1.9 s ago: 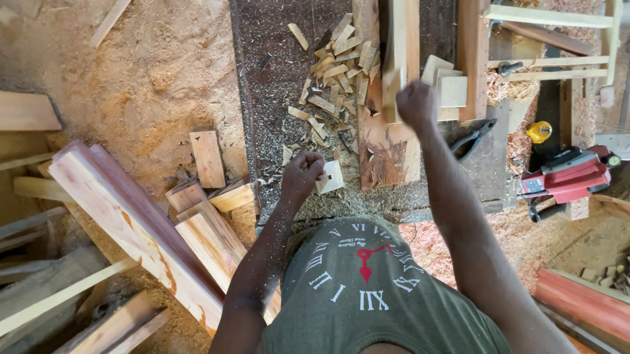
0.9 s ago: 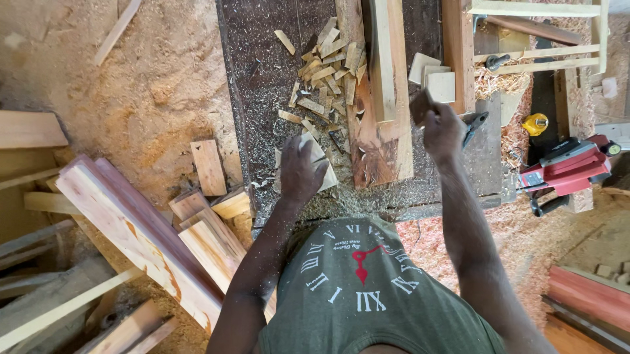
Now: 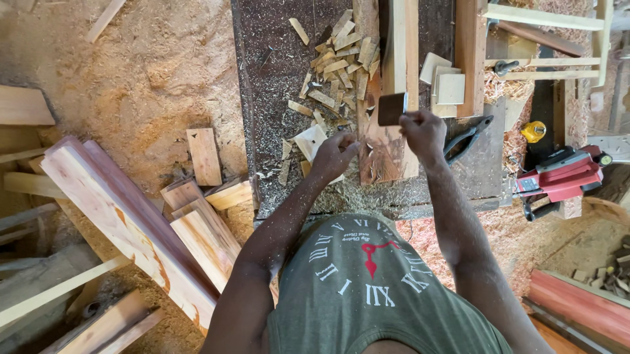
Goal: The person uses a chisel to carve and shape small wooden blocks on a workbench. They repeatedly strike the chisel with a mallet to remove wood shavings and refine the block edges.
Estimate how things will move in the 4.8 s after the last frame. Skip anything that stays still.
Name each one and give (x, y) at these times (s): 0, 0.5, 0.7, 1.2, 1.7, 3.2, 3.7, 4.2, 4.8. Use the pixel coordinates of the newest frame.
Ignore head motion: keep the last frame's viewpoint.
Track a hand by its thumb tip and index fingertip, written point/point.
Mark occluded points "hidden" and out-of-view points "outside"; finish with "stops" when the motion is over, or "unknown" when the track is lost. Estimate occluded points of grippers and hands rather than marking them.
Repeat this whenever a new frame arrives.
square wooden block: (392, 109) (391, 86) (391, 82) (391, 70) (390, 56) (363, 145) (389, 107) (391, 88) (391, 70)
thin stick tool: (411, 115) (408, 91) (406, 86) (406, 75) (406, 60) hidden hidden hidden hidden
left hand: (358, 145)/(355, 138) (341, 158)/(338, 154) (337, 155)/(335, 151) (333, 154)/(332, 150) (332, 154)/(331, 151) (353, 149)/(354, 152) (354, 152)/(353, 148) (343, 155)/(343, 152) (336, 153)/(336, 152)
right hand: (406, 118)/(408, 118) (399, 95)/(406, 98) (399, 90)/(405, 92) (400, 79)/(405, 82) (399, 62)/(403, 66) (377, 155)/(373, 154) (402, 114)/(404, 118) (403, 95)/(406, 98) (403, 78)/(406, 81)

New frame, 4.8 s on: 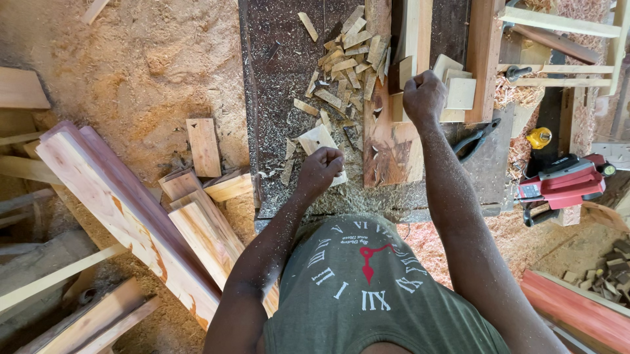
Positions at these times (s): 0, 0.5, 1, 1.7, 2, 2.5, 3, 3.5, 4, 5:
square wooden block: (402, 75) (403, 63) (404, 39) (376, 165) (371, 155) (396, 102) (398, 84) (401, 70) (404, 45) (368, 156)
left hand: (341, 160)/(341, 157) (340, 159)/(341, 157) (338, 158)/(338, 158) (364, 166)/(363, 159) (361, 157)/(363, 153) (351, 164)/(351, 159) (343, 160)/(342, 156) (340, 158)/(341, 155) (338, 159)/(339, 157) (352, 159)/(356, 155)
right hand: (414, 83)/(416, 87) (415, 70)/(417, 75) (416, 45)/(417, 49) (394, 157)/(390, 155) (386, 169)/(385, 169) (407, 113)/(412, 116) (410, 95)/(414, 97) (411, 78)/(415, 81) (415, 53)/(416, 55) (383, 170)/(378, 167)

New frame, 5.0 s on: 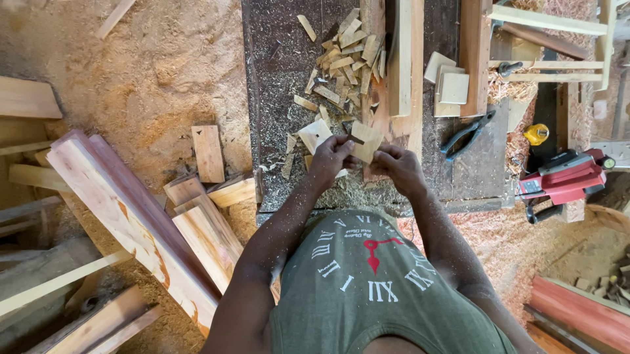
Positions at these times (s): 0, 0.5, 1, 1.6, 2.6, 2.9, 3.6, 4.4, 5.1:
square wooden block: (364, 142) (393, 109) (394, 89) (392, 70) (383, 119) (364, 163) (356, 169) (354, 176) (354, 176)
square wooden block: (454, 88) (454, 88) (454, 88) (454, 88) (454, 88) (454, 88) (444, 87) (382, 143) (394, 93)
left hand: (349, 143)/(353, 142) (351, 149)/(351, 146) (340, 150)/(340, 148) (336, 145)/(337, 144) (337, 151)/(333, 143) (369, 180)/(361, 139) (367, 179)/(362, 146) (378, 149)/(375, 145) (354, 146)/(354, 145)
right hand: (379, 154)/(375, 153) (406, 115)/(406, 117) (406, 93)/(408, 96) (405, 73)/(408, 75) (399, 116)/(400, 126) (383, 159)/(379, 158) (444, 112)/(446, 81) (398, 153)/(394, 148) (401, 101)/(406, 102)

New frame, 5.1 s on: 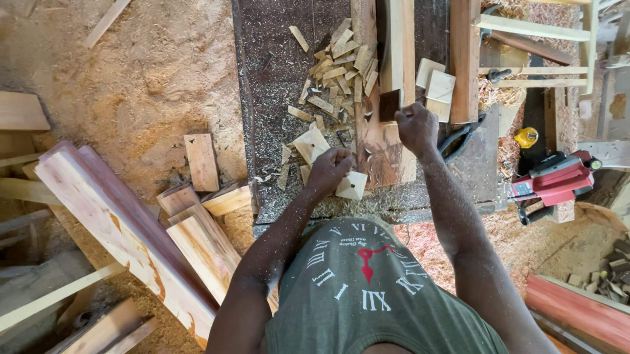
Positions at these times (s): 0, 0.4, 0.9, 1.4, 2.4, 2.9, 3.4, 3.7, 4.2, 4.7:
square wooden block: (391, 105) (389, 94) (387, 85) (385, 73) (388, 133) (361, 154) (366, 147) (391, 117) (390, 96) (389, 82)
left hand: (351, 160)/(351, 158) (343, 164)/(340, 159) (336, 160)/(335, 157) (335, 160)/(335, 159) (337, 164)/(334, 157) (349, 155)/(348, 154) (356, 151)/(355, 147) (354, 162)/(354, 160) (340, 160)/(339, 158) (334, 159)/(335, 158)
right hand: (398, 113)/(403, 114) (397, 102)/(404, 105) (396, 93)/(403, 95) (394, 80)/(398, 84) (397, 142)/(399, 143) (374, 166)/(371, 161) (379, 158)/(377, 158) (403, 120)/(406, 123) (400, 102)/(405, 105) (400, 88)/(403, 91)

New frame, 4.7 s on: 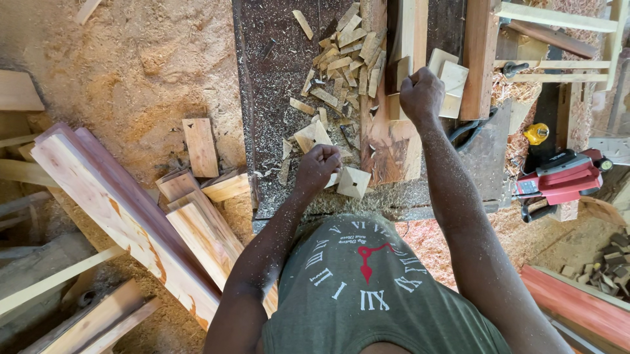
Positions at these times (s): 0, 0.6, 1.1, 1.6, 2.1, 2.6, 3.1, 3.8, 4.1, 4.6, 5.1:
square wooden block: (398, 76) (401, 53) (398, 74) (370, 158) (388, 124) (396, 93) (399, 81) (400, 52) (401, 51) (378, 184) (376, 155)
thin stick tool: hidden hidden hidden hidden (405, 133) hidden hidden hidden hidden (374, 169) hidden
left hand: (337, 156)/(338, 154) (336, 155)/(337, 154) (334, 158)/(335, 157) (359, 162)/(361, 160) (361, 159)/(360, 154) (344, 162)/(343, 159) (340, 156)/(340, 152) (337, 155)/(339, 153) (335, 156)/(337, 154) (372, 181)/(374, 166) (364, 157)/(365, 153)
right hand: (409, 81)/(412, 84) (412, 57)/(416, 61) (407, 77)/(407, 80) (391, 151)/(388, 149) (400, 137)/(403, 138) (408, 105)/(412, 110) (411, 91)/(413, 97) (411, 61)/(413, 69) (410, 61)/(410, 66) (388, 168)/(383, 166) (390, 166)/(387, 168)

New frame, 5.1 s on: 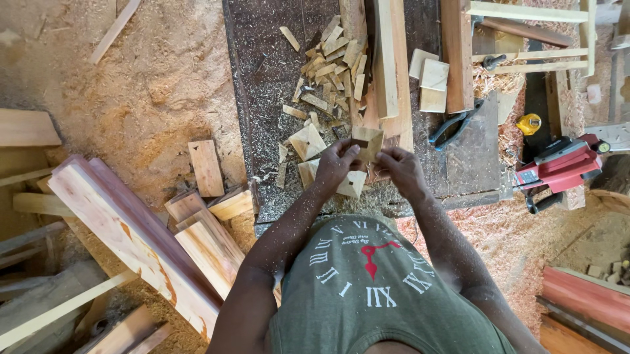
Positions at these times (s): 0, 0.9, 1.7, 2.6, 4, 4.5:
square wooden block: (366, 145) (380, 80) (380, 61) (361, 171) hidden (336, 159)
square wooden block: (434, 75) (434, 75) (434, 75) (434, 75) (359, 142) (313, 75)
thin stick tool: hidden hidden hidden hidden (393, 154) (400, 182)
left hand: (355, 146)/(356, 144) (333, 149)/(333, 149) (330, 149)/(331, 148) (368, 193)/(357, 143) (349, 143)/(346, 139) (317, 81)/(311, 81)
right hand: (381, 154)/(379, 157) (395, 86)/(395, 89) (394, 63)/(394, 66) (375, 174)/(376, 179) (390, 161)/(386, 153) (397, 190)/(394, 185)

